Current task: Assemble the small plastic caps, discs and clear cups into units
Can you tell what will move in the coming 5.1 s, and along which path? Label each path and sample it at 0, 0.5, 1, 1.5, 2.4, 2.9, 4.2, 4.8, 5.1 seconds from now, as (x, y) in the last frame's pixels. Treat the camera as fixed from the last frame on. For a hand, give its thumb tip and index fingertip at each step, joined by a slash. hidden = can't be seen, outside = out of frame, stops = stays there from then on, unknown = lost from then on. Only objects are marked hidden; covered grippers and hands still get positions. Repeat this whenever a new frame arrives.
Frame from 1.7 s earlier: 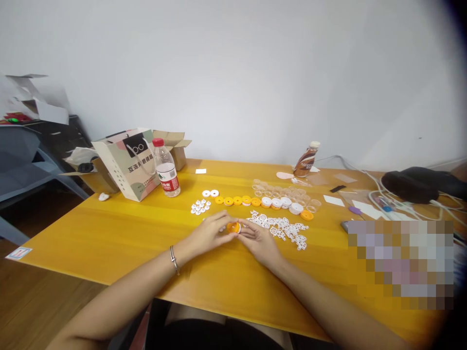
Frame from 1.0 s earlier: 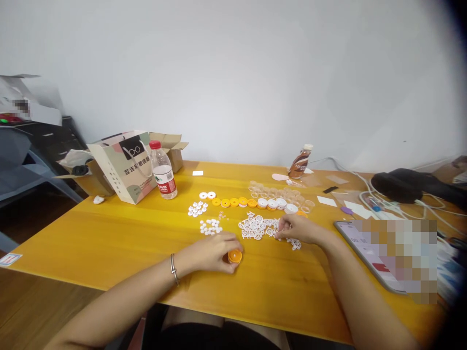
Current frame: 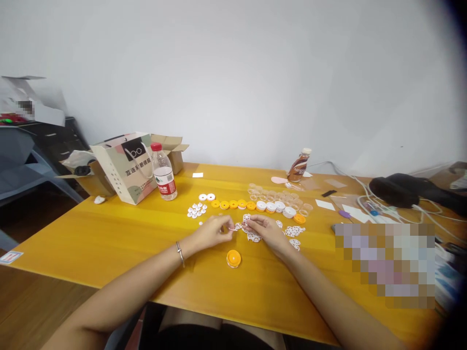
white perforated plastic wheel: (247, 220) (240, 228) (239, 230) (238, 227) (238, 232) (239, 230) (246, 216) (240, 223) (239, 223)
small white plastic wheel insert: (237, 227) (237, 225) (236, 228) (236, 225) (235, 231) (237, 229) (242, 236) (234, 221) (236, 222)
left hand: (232, 233)/(234, 231) (235, 224)/(239, 224) (234, 226)/(240, 227) (234, 224)/(240, 223) (233, 231)/(241, 230) (237, 230)/(243, 229) (239, 239)/(239, 240) (235, 223)/(239, 219) (236, 223)/(240, 219)
right hand: (247, 222)/(247, 221) (241, 225)/(237, 227) (240, 228)/(236, 232) (239, 230)/(235, 231) (240, 236)/(237, 235) (240, 230)/(238, 234) (249, 220)/(249, 213) (242, 226)/(242, 218) (242, 227)/(240, 219)

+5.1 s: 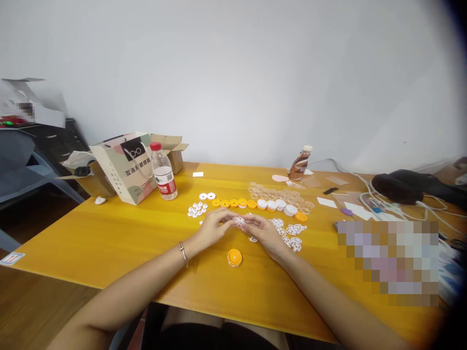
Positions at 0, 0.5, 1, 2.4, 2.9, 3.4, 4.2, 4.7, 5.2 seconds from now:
orange disc in round cap: (234, 258) (234, 258) (234, 258) (235, 256) (236, 242) (236, 244) (241, 226) (239, 230) (240, 231)
white perforated plastic wheel: (240, 222) (240, 220) (239, 221) (235, 249) (239, 237) (237, 240) (238, 221) (236, 226) (235, 225)
small white plastic wheel insert: (237, 221) (239, 220) (238, 220) (234, 248) (238, 237) (237, 240) (237, 221) (236, 225) (234, 225)
clear plastic cup: hidden hidden hidden hidden hidden hidden (232, 213) (235, 222) (233, 224)
left hand: (237, 222)/(241, 218) (237, 220)/(242, 215) (239, 222)/(242, 218) (235, 254)/(234, 253) (240, 210)/(238, 212) (260, 194)/(254, 189) (234, 218)/(234, 210) (232, 224)/(238, 216) (232, 231)/(239, 215)
right hand: (243, 226)/(242, 218) (242, 226)/(241, 219) (244, 222)/(242, 221) (238, 260)/(236, 251) (238, 250)/(237, 241) (237, 253)/(235, 241) (239, 230)/(236, 223) (238, 233)/(234, 234) (237, 234)/(233, 230)

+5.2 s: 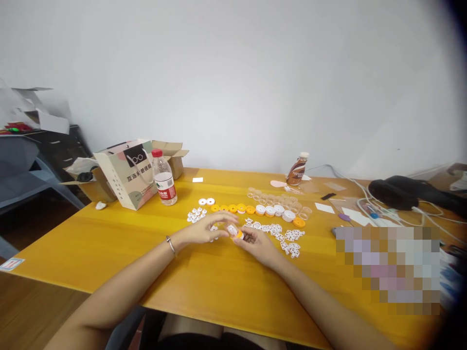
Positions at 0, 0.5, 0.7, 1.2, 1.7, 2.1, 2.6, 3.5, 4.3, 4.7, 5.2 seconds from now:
clear plastic cup: (231, 228) (231, 226) (232, 229) (232, 230) (230, 229) (233, 228) (236, 228) (232, 230) (232, 233) (234, 233) (238, 235)
left hand: (230, 236)/(237, 220) (231, 232)/(235, 216) (231, 233)/(236, 227) (231, 236)/(238, 225) (232, 239)/(237, 221) (232, 236)/(238, 220) (231, 229)/(239, 220) (231, 241)/(238, 225) (232, 236)/(240, 229) stops
right hand: (235, 239)/(231, 235) (237, 237)/(233, 233) (237, 240)/(232, 237) (236, 240)/(231, 236) (237, 240)/(232, 236) (237, 239)/(233, 238) (244, 234)/(237, 241) (236, 240)/(231, 241) (238, 239)/(235, 243) (239, 238)/(237, 245) (241, 236)/(239, 246)

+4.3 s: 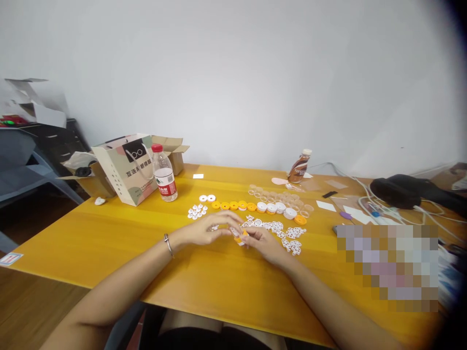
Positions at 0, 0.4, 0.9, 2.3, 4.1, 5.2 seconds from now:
orange disc in round cap: (242, 237) (242, 240) (245, 240) (240, 235) (326, 196) (326, 200)
clear plastic cup: (234, 230) (236, 231) (240, 233) (232, 226) hidden (327, 196)
small white round cap: hidden hidden hidden hidden (200, 202) (234, 249)
left hand: (234, 234)/(242, 227) (235, 234)/(242, 228) (237, 233)/(243, 230) (232, 230)/(238, 222) (201, 201)/(203, 202) (237, 252)/(235, 248)
right hand: (240, 237)/(237, 241) (241, 236)/(238, 243) (243, 233)/(241, 243) (236, 238)/(232, 232) (313, 191)/(323, 185) (255, 229)/(249, 225)

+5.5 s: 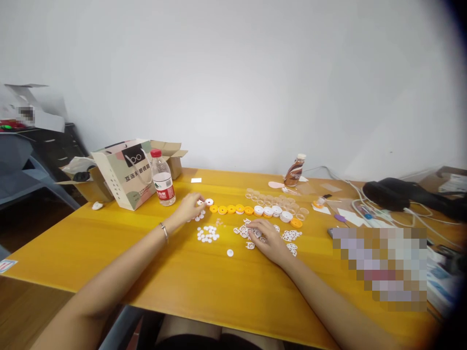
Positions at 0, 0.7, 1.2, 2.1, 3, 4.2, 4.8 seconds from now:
white disc with center hole: (201, 202) (227, 240) (231, 254) (231, 254) (232, 253) (232, 253) (232, 249)
left hand: (207, 205)/(205, 205) (230, 247)/(229, 239) (225, 234)/(224, 231) (217, 224)/(215, 228) (232, 254)/(232, 251) (232, 254)/(231, 252) (233, 251)/(232, 248)
right hand: (253, 233)/(247, 229) (251, 235)/(246, 231) (251, 235)/(245, 231) (246, 239)/(243, 233) (235, 259)/(235, 246) (234, 258)/(233, 249) (234, 257)/(231, 242)

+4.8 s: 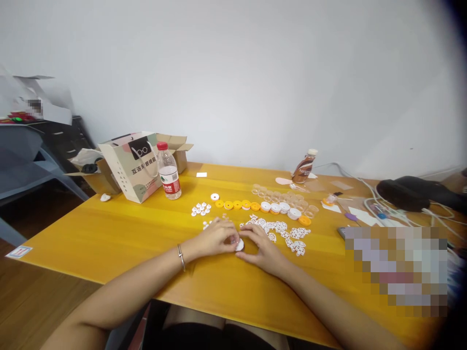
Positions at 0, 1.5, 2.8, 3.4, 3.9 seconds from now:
white disc with center hole: (239, 244) (241, 226) (241, 228) (237, 234) (235, 237)
small white round cap: hidden hidden hidden (222, 227) (233, 236)
left hand: (239, 246)/(238, 243) (205, 221)/(205, 224) (212, 222)/(215, 222) (222, 227)/(222, 227) (234, 233)/(233, 234)
right hand: (240, 252)/(237, 237) (243, 230)/(244, 221) (243, 230)/(243, 222) (238, 236)/(238, 228) (234, 240)/(235, 230)

